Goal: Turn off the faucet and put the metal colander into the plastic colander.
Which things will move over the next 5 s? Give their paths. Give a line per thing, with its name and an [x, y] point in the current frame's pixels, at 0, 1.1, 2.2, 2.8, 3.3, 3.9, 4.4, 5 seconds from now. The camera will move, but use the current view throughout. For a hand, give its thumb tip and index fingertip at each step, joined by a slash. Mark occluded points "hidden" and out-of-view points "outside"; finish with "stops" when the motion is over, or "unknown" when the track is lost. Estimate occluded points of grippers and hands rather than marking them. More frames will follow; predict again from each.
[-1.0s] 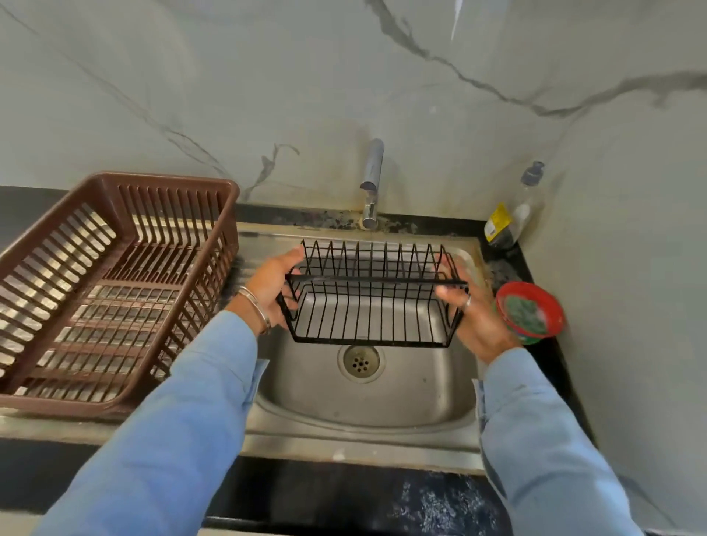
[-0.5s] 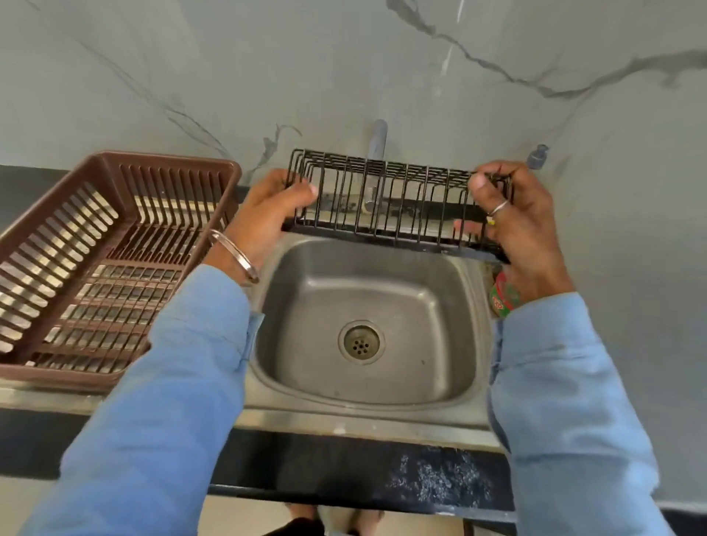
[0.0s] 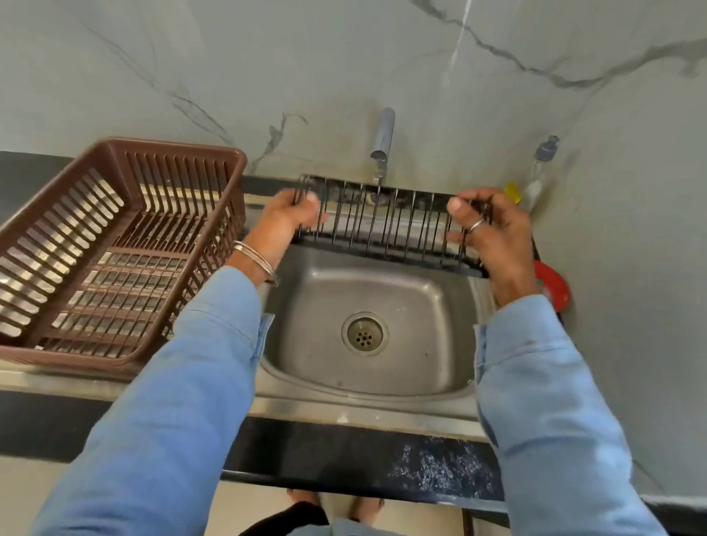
black metal wire colander rack: [392, 224] [386, 266] [285, 239] [34, 216] [82, 225] [102, 256] [115, 263] [102, 268]
left hand: [316, 196]/[319, 202] [325, 236]/[327, 247] [151, 131]/[186, 147] outside outside [29, 266]/[53, 271] [61, 240]/[79, 238] [58, 255]/[66, 244]
right hand: [452, 202]/[459, 196] [441, 246]/[444, 244] [365, 220]/[368, 219] [75, 148]/[114, 112] [95, 146]/[102, 130] [138, 187]/[131, 175] [139, 259]/[180, 233] [131, 271]/[165, 243]

